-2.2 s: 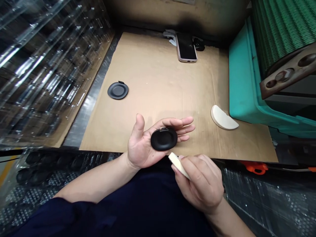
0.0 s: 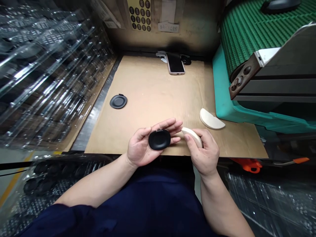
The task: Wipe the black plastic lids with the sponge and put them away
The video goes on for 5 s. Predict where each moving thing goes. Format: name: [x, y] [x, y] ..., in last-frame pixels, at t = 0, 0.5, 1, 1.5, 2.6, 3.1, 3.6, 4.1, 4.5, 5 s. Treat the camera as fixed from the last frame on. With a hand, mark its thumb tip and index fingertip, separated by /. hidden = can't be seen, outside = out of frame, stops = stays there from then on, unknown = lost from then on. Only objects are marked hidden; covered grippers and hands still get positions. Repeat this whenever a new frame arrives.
cream half-round sponge: [193, 136] [192, 136] [190, 137] [190, 138] [186, 137] [188, 136] [195, 140] [179, 152] [167, 139] [162, 151]
black oval plastic lid: [159, 140] [159, 136] [142, 122] [125, 74] hidden hidden [125, 80] stops
black oval plastic lid: [280, 5] [280, 5] [280, 5] [280, 5] [268, 1] outside [175, 138] [159, 136] [157, 136] [155, 137]
left hand: [153, 126]/[175, 121] [167, 149]/[160, 116] [150, 126]/[152, 112] [134, 78]/[131, 71] [256, 15]/outside [244, 18]/outside [170, 143]/[177, 126] [153, 120]/[172, 127] [155, 125]/[173, 121] [152, 125]/[166, 128]
right hand: [187, 136]/[189, 133] [187, 136]/[188, 133] [186, 136]/[186, 134] [189, 136]/[186, 135] [185, 137]/[182, 136] [185, 137]/[184, 136] [187, 140]/[188, 136] [175, 153]/[174, 145] [166, 144]/[163, 136] [162, 149]/[160, 141]

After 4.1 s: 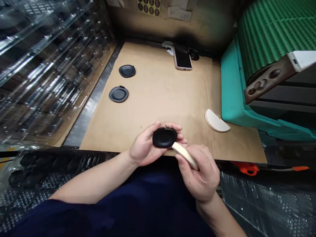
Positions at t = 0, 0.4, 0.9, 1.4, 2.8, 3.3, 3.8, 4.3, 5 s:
cream half-round sponge: [185, 155] [172, 140] [167, 153] [164, 143] [159, 149] [155, 153] [174, 146] [172, 145] [210, 152]
left hand: [159, 120]/[179, 129] [160, 125]/[180, 122] [157, 125]/[173, 130] [149, 116]/[177, 134] [145, 116]/[174, 134] [154, 121]/[172, 132] [159, 124]/[173, 126] [162, 126]/[181, 126] [163, 126]/[182, 126]
right hand: [180, 156]/[182, 149] [171, 145]/[169, 137] [166, 151]/[165, 142] [162, 151]/[159, 143] [158, 151]/[159, 143] [157, 155]/[158, 147] [168, 153]/[169, 146] [172, 145]/[174, 136] [194, 149]/[201, 149]

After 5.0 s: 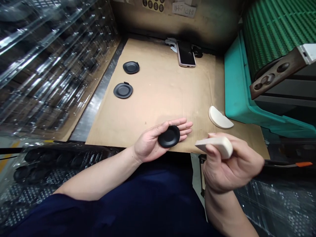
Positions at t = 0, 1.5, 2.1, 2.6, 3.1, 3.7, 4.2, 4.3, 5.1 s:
cream half-round sponge: [215, 145] [163, 155] [159, 170] [179, 155] [175, 160] [176, 160] [180, 166] [177, 159] [186, 153]
left hand: [168, 121]/[186, 121] [160, 114]/[187, 131] [153, 112]/[184, 130] [157, 113]/[185, 133] [159, 113]/[187, 134] [159, 113]/[186, 133] [152, 111]/[183, 129] [152, 111]/[182, 130] [167, 122]/[185, 123]
right hand: [200, 143]/[207, 142] [167, 166]/[152, 156] [164, 176]/[149, 167] [174, 156]/[169, 146] [174, 155]/[164, 145] [173, 155]/[165, 147] [172, 166]/[165, 155] [172, 157]/[167, 146] [179, 152]/[178, 140]

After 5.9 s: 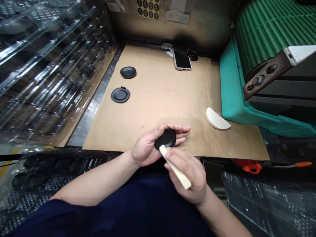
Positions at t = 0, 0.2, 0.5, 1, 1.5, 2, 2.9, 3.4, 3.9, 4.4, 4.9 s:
cream half-round sponge: [175, 168] [177, 177] [176, 164] [180, 160] [181, 158] [169, 168] [160, 170] [165, 187] [197, 171] [203, 146] [204, 146]
left hand: [164, 124]/[181, 129] [159, 120]/[182, 128] [163, 124]/[188, 129] [168, 129]/[188, 130] [167, 127]/[187, 130] [153, 116]/[183, 130] [164, 126]/[182, 131] [161, 121]/[182, 123] [151, 116]/[184, 128] [155, 117]/[182, 124] [170, 133]/[181, 130]
right hand: [172, 165]/[168, 154] [170, 173]/[166, 163] [175, 163]/[169, 150] [178, 158]/[170, 147] [178, 157]/[173, 145] [167, 165]/[160, 155] [156, 168]/[152, 151] [170, 175]/[154, 164] [189, 177]/[187, 157] [192, 143]/[192, 135] [192, 143]/[191, 135]

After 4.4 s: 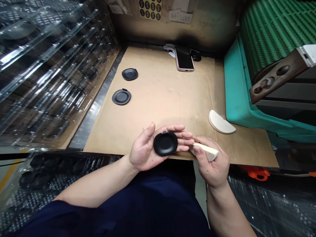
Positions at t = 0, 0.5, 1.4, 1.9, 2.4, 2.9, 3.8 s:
cream half-round sponge: [206, 151] [207, 151] [202, 149] [201, 150] [201, 150] stops
black oval plastic lid: [165, 144] [168, 145] [175, 160] [175, 158] [143, 124] [135, 97] hidden
left hand: [155, 121]/[184, 128] [171, 137]/[182, 134] [176, 171]/[184, 131] [179, 175]/[180, 149] [147, 119]/[145, 123] [140, 104]/[141, 87] [148, 61]/[137, 47]

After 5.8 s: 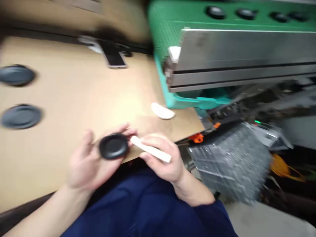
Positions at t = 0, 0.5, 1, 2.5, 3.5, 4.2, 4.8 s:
cream half-round sponge: [151, 150] [127, 154] [122, 168] [113, 174] [131, 151] [127, 166] [113, 181]
black oval plastic lid: [114, 146] [110, 148] [103, 152] [100, 152] [109, 151] [101, 152] [101, 153]
left hand: [91, 129]/[124, 128] [104, 136]/[125, 126] [99, 141]/[117, 135] [84, 135]/[114, 137] [103, 134]/[124, 128] [96, 136]/[113, 134] [84, 133]/[118, 136]
right hand: [139, 155]/[138, 142] [125, 154]/[112, 146] [120, 164]/[105, 156] [114, 168]/[95, 162] [129, 150]/[115, 142] [126, 164]/[114, 156] [115, 178]/[97, 174]

